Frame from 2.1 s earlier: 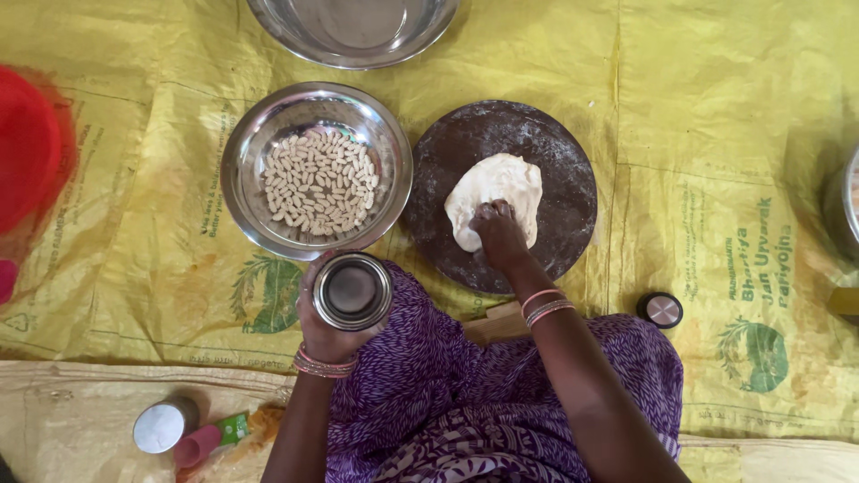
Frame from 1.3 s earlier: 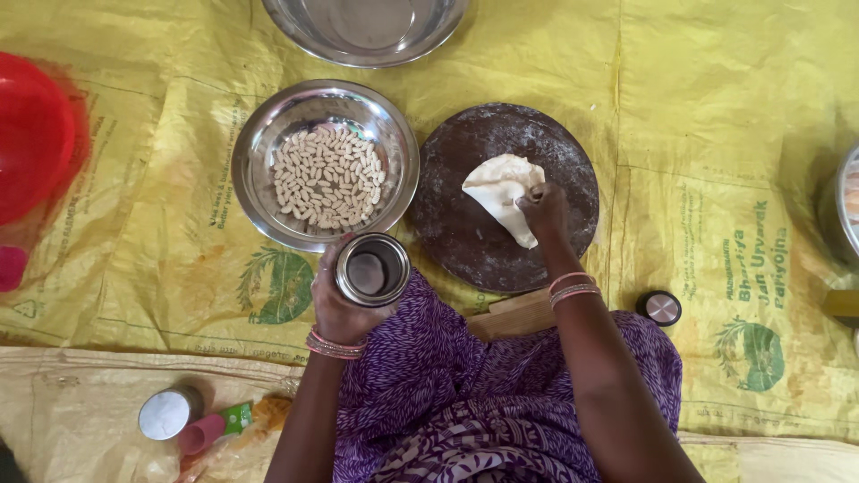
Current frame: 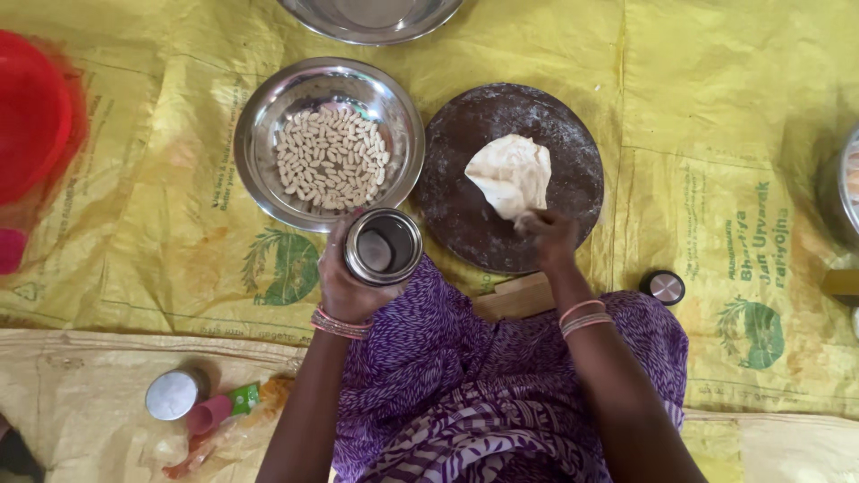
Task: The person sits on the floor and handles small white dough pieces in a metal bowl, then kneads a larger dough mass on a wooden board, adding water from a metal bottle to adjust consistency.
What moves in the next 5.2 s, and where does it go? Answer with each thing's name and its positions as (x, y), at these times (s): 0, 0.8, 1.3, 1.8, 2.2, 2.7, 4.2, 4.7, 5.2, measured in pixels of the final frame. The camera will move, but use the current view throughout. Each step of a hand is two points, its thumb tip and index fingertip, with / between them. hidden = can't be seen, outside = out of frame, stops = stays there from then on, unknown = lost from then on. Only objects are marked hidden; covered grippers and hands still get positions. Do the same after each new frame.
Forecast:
black steel water bottle: (380, 250) (363, 240) (376, 265) (376, 260) (374, 256) (371, 253) (374, 249) (381, 244) (392, 250)
left hand: (409, 269)/(351, 214) (409, 265)/(353, 212) (416, 279)/(352, 224) (411, 279)/(350, 220) (409, 282)/(355, 218) (412, 274)/(352, 213) (408, 274)/(346, 210) (415, 269)/(348, 209) (422, 274)/(371, 214)
right hand: (526, 218)/(526, 210) (497, 250)/(494, 224) (502, 245)/(502, 236) (556, 144)/(546, 135) (528, 219)/(516, 179) (534, 212)/(524, 202) (500, 227)/(495, 191) (514, 228)/(505, 214) (477, 194)/(505, 145)

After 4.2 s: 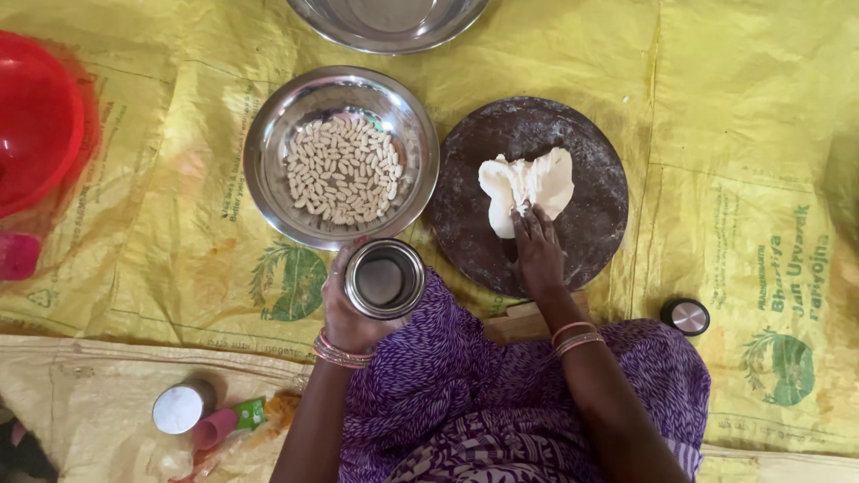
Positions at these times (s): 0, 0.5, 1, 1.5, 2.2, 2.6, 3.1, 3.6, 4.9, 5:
large lump of white dough: (526, 189) (523, 204) (525, 210) (525, 214) (550, 200) (532, 216) (512, 226) (517, 217) (536, 218) (528, 222)
black steel water bottle: (383, 280) (390, 277) (401, 282) (401, 281) (381, 281) (389, 280) (381, 285) (394, 300) (393, 277) (393, 279)
left hand: (418, 307)/(355, 239) (425, 303)/(357, 243) (432, 308)/(381, 243) (429, 301)/(380, 242) (416, 299)/(353, 247) (422, 303)/(360, 242) (415, 303)/(365, 247) (416, 295)/(379, 254) (422, 301)/(370, 237) (424, 298)/(370, 236)
right hand: (518, 247)/(515, 210) (532, 247)/(524, 232) (495, 210)/(527, 160) (517, 196)/(539, 166) (543, 228)/(557, 195) (540, 236)/(564, 214) (513, 248)/(498, 215) (510, 214)/(506, 203) (546, 236)/(499, 203) (516, 243)/(484, 226)

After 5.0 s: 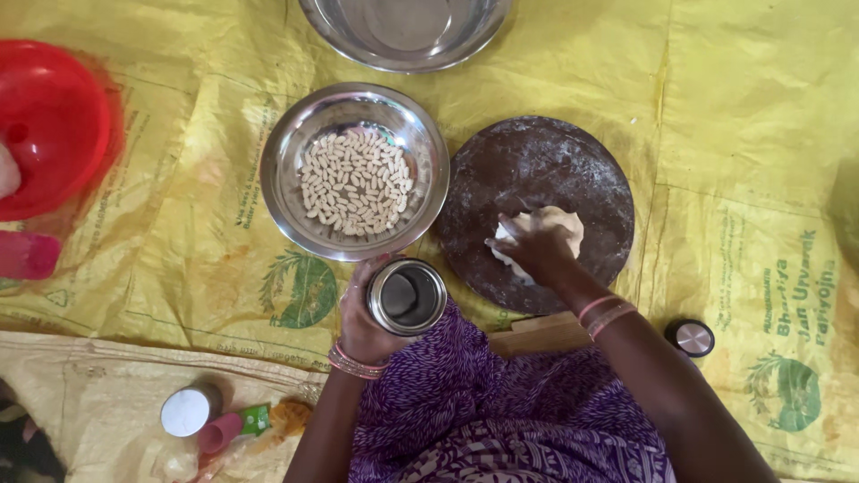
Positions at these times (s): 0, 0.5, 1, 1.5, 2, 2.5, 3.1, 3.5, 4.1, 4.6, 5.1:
large lump of white dough: (538, 240) (525, 236) (556, 202) (574, 266) (523, 237) (530, 240) (554, 237) (537, 243) (531, 241) (572, 205) (531, 247)
right hand: (526, 260)/(494, 242) (505, 225)/(509, 213) (549, 207)/(560, 181) (604, 276)/(617, 258) (506, 228)/(496, 211) (533, 231)/(531, 210) (559, 259)/(557, 236) (518, 263)/(515, 195) (528, 198)/(539, 194) (547, 236)/(568, 214) (555, 265)/(555, 205)

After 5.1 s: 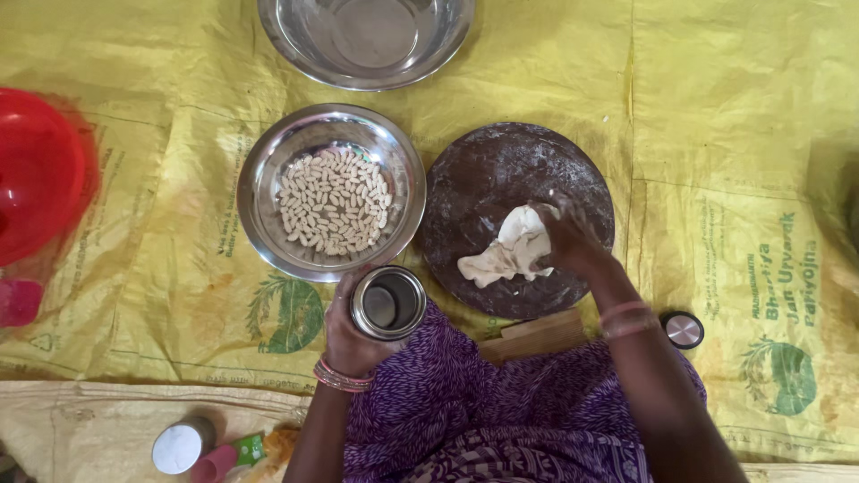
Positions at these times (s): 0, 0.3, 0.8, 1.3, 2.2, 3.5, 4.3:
large lump of white dough: (511, 250) (501, 250) (507, 257) (519, 238) (489, 235) (494, 253) (562, 237)
right hand: (537, 265)/(531, 206) (528, 240)/(515, 210) (531, 261)/(540, 234) (529, 295)/(524, 269) (511, 255)/(512, 233) (474, 274)/(452, 237) (561, 214)/(572, 205)

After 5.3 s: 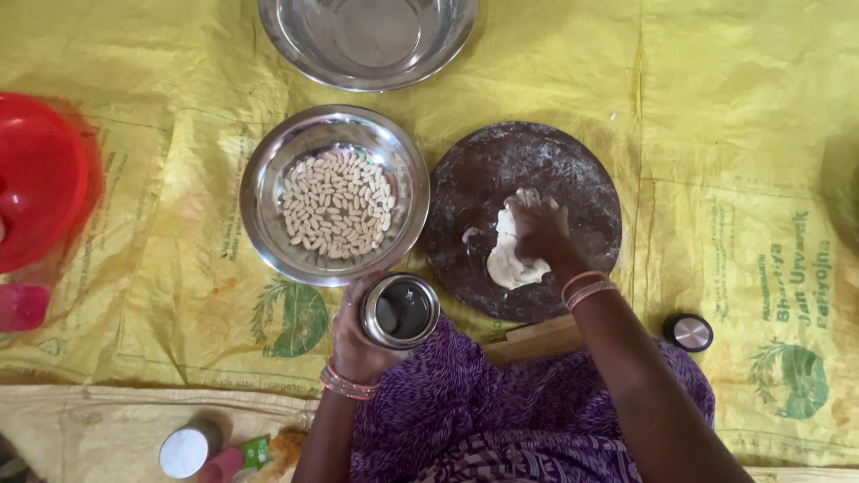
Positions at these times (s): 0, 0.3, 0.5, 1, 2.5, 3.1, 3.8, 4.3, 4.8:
large lump of white dough: (521, 241) (519, 238) (521, 248) (586, 210) (510, 246) (545, 249) (551, 258) (547, 251) (567, 218)
black steel water bottle: (396, 313) (398, 312) (409, 305) (413, 321) (389, 303) (397, 303) (385, 316) (407, 327) (395, 319)
left hand: (425, 326)/(373, 270) (426, 325)/(375, 271) (429, 325)/(386, 268) (439, 339)/(388, 285) (425, 316)/(361, 271) (428, 325)/(366, 271) (420, 326)/(363, 273) (440, 342)/(388, 285) (425, 341)/(367, 282)
right hand: (524, 246)/(509, 197) (531, 218)/(525, 201) (539, 231)/(533, 215) (593, 218)/(614, 186) (491, 254)/(485, 246) (546, 299)/(548, 279) (544, 271)/(520, 236) (537, 237)/(528, 228) (565, 234)/(592, 202)

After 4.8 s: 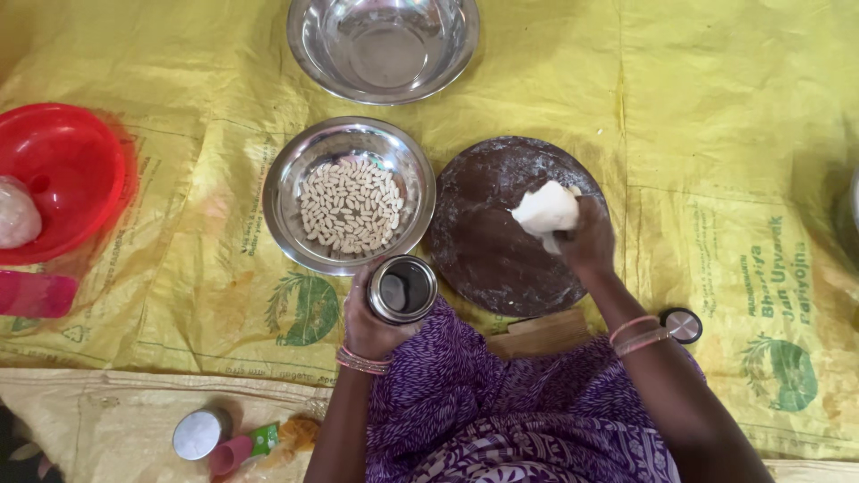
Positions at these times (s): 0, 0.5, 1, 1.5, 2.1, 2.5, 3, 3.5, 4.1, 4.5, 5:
large lump of white dough: (548, 213) (529, 244) (505, 239) (497, 242) (544, 200) (534, 235) stops
black steel water bottle: (400, 291) (391, 290) (399, 317) (400, 302) (405, 290) (413, 283) (438, 287) (440, 289) (444, 283) (446, 270) (441, 270)
left hand: (426, 313)/(376, 257) (420, 313)/(369, 258) (431, 320)/(395, 272) (426, 299)/(392, 259) (427, 313)/(390, 254) (435, 305)/(396, 246) (452, 312)/(448, 246) (460, 304)/(470, 245) (457, 303)/(465, 240) (454, 294)/(432, 235) (449, 296)/(422, 236)
right hand: (548, 232)/(569, 203) (532, 272)/(532, 268) (472, 240)/(465, 230) (476, 242)/(484, 223) (527, 257)/(525, 221) (547, 267)/(541, 253) (539, 248)/(536, 263) (524, 257)/(499, 252) (518, 250)/(500, 247) (544, 237)/(534, 234) (576, 184)/(566, 194)

